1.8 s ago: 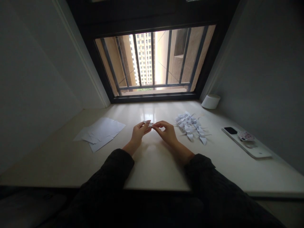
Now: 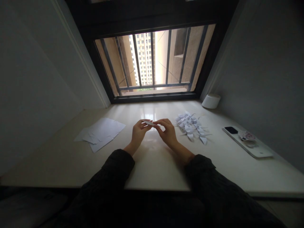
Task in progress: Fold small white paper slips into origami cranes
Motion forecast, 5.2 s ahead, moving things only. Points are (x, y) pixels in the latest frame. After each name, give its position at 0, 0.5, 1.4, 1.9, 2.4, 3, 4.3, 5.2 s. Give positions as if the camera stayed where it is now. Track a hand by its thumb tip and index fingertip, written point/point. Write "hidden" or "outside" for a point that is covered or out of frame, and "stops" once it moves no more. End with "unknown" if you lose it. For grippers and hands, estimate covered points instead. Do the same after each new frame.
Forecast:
partly folded white paper crane: (149, 123) (149, 123) (150, 124) (151, 126) (154, 121) (156, 123) (151, 124) (151, 125)
left hand: (153, 125)/(150, 122) (154, 126)/(152, 124) (153, 126)/(152, 127) (153, 126)/(153, 126) (152, 125)/(150, 122) (153, 126)/(153, 124) (151, 125)/(151, 125) (153, 127)/(152, 128)

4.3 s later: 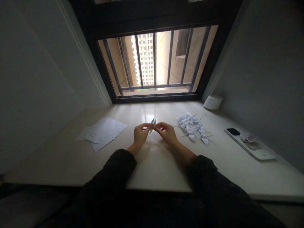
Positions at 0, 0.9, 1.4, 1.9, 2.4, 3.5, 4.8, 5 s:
left hand: (153, 125)/(153, 125) (154, 127)/(153, 128) (152, 123)/(153, 125) (152, 123)/(152, 123) (150, 122)/(150, 123) (148, 121)/(148, 122) (149, 121)/(151, 122) (145, 119)/(150, 120)
right hand: (154, 127)/(155, 128) (156, 128)/(155, 128) (153, 127)/(152, 131) (153, 128)/(153, 132) (153, 127)/(154, 132) (151, 131)/(154, 136) (150, 130)/(151, 133) (151, 130)/(151, 133)

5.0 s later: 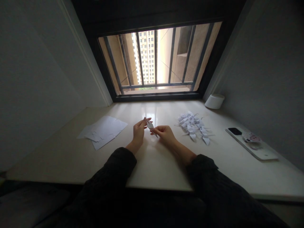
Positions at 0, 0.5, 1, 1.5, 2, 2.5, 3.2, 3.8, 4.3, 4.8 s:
left hand: (146, 118)/(150, 118) (149, 119)/(152, 120) (151, 120)/(152, 122) (151, 120)/(153, 123) (154, 123)/(156, 126) (154, 122)/(156, 125) (154, 122)/(156, 126) (152, 121)/(154, 123) (153, 122)/(156, 123) (154, 123)/(155, 123)
right hand: (152, 129)/(151, 132) (154, 126)/(151, 128) (152, 130)/(155, 125) (153, 131)/(152, 126) (153, 130)/(152, 127) (154, 129)/(153, 127) (154, 129)/(153, 127) (154, 127)/(153, 125) (156, 124)/(156, 122) (156, 126)/(158, 124)

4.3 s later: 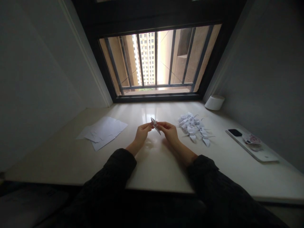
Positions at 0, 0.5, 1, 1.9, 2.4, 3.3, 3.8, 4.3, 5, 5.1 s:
right hand: (157, 125)/(157, 123) (156, 126)/(158, 125) (154, 127)/(154, 125) (158, 124)/(157, 122) (157, 127)/(152, 122) (153, 129)/(152, 127) (156, 126)/(156, 124) (155, 127)/(156, 125) (156, 125)/(156, 123) (154, 127)/(155, 122)

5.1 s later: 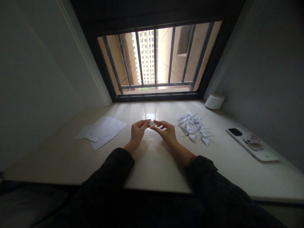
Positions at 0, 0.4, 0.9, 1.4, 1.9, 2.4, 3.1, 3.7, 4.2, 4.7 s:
left hand: (150, 122)/(151, 120) (150, 121)/(151, 121) (150, 121)/(152, 121) (157, 128)/(154, 120) (154, 125)/(153, 122) (153, 125)/(153, 122) stops
right hand: (152, 127)/(153, 121) (153, 127)/(154, 121) (157, 124)/(155, 123) (158, 122)/(157, 122) (155, 125)/(155, 125) stops

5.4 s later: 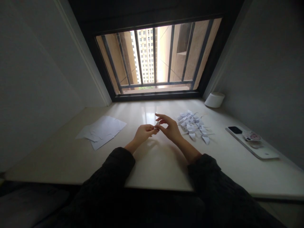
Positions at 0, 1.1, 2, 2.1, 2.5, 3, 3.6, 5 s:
partly folded white paper crane: (157, 125) (155, 124) (155, 123) (155, 123) (155, 123) (153, 123) (154, 121) (152, 120)
left hand: (158, 130)/(158, 131) (157, 127)/(156, 129) (157, 126)/(156, 129) (157, 127)/(156, 129) (157, 127)/(156, 129) (156, 126)/(155, 128) (157, 125)/(157, 126) (154, 122)/(155, 123)
right hand: (156, 126)/(155, 115) (157, 121)/(156, 122) stops

